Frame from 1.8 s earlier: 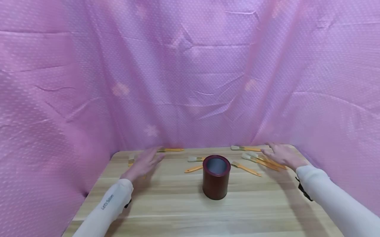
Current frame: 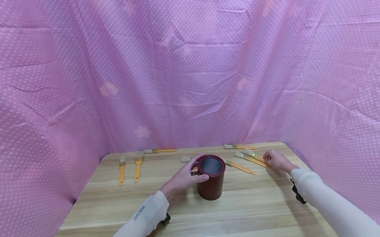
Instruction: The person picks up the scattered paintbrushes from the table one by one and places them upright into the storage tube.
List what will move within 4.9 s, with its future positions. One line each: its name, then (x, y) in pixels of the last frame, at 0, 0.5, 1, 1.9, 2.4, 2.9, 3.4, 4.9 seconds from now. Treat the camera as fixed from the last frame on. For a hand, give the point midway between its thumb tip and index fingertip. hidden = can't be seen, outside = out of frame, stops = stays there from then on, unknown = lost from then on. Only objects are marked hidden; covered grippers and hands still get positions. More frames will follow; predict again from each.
orange-handled paintbrush: (257, 157) (258, 156) (256, 149) (236, 140) (224, 139) (211, 157) (210, 172) (210, 172)
right hand: (262, 161) (260, 160) (257, 153) (234, 145) (220, 147) (209, 164) (214, 163) (252, 162)

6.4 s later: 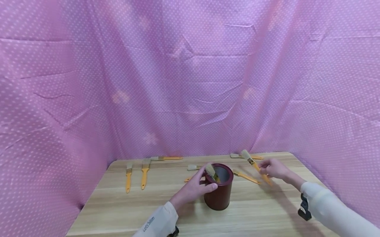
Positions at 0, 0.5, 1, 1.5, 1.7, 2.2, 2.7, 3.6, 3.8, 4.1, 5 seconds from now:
dark red storage tube: (218, 187) (200, 188) stops
orange-handled paintbrush: (255, 166) (241, 158) (226, 151) (221, 159) (220, 162) (216, 179) (216, 179) hidden hidden hidden hidden
orange-handled paintbrush: (246, 157) (246, 157) (246, 157) (246, 157) (246, 157) (246, 157) (246, 157) (245, 157) (246, 160) (246, 163) (239, 160)
left hand: (211, 172) (211, 172) (211, 172) (211, 172) (211, 172) (211, 172) (209, 172) (194, 173) stops
right hand: (256, 171) (241, 162) (225, 157) (220, 165) (220, 167) (220, 164) (237, 157) (244, 159) (247, 161) (247, 164) (239, 164)

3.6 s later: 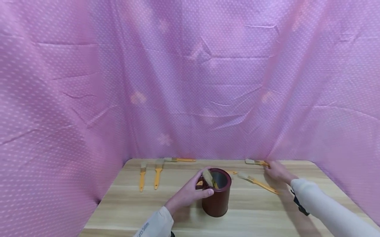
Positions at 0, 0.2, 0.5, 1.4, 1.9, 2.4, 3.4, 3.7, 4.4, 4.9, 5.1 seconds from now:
orange-handled paintbrush: (261, 163) (262, 166) (262, 169) (256, 167) (235, 155) (219, 161) (216, 182) stops
right hand: (260, 165) (263, 167) (264, 170) (255, 171) (234, 161) (219, 165) (228, 165) (242, 168) (256, 183) (258, 188) (258, 188)

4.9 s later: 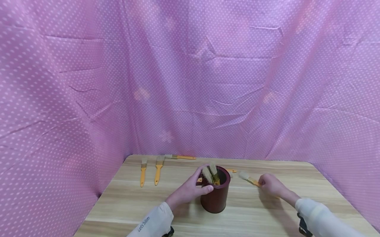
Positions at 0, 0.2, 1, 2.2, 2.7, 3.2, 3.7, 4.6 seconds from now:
orange-handled paintbrush: (258, 184) (258, 185) (247, 173) (223, 158) (216, 178) hidden hidden hidden
left hand: (208, 174) (208, 174) (207, 173) (207, 173) (208, 173) (208, 174) (207, 174) (155, 163)
right hand: (257, 186) (257, 186) (246, 176) (221, 163) (222, 165) (220, 170) (217, 174) (218, 175)

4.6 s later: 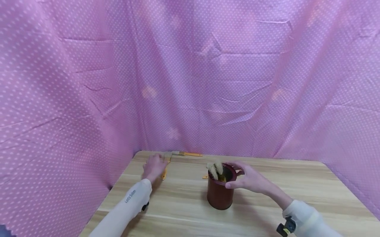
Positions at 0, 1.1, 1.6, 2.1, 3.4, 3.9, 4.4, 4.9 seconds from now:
dark red storage tube: (221, 186) (235, 187) (240, 188) (239, 187) (238, 186) stops
orange-handled paintbrush: hidden (150, 167) (153, 161) (174, 157) (238, 161) (240, 175) hidden hidden
left hand: (162, 160) (149, 170) (152, 165) (173, 157) (236, 162) (222, 154) (180, 157) (164, 168)
right hand: (223, 173) (237, 174) (242, 175) (242, 174) stops

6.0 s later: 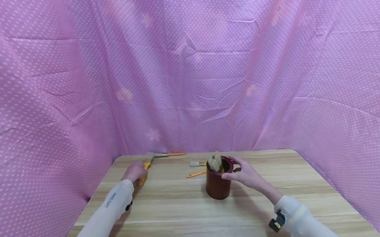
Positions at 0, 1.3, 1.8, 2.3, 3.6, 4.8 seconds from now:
wide orange-handled paintbrush: (146, 167) (179, 151) (199, 146) (222, 136) (222, 169) (222, 169)
orange-handled paintbrush: (170, 154) (170, 154) (170, 154) (170, 154) hidden (172, 166)
left hand: (141, 173) (174, 155) (198, 154) (220, 144) (197, 141) (174, 161)

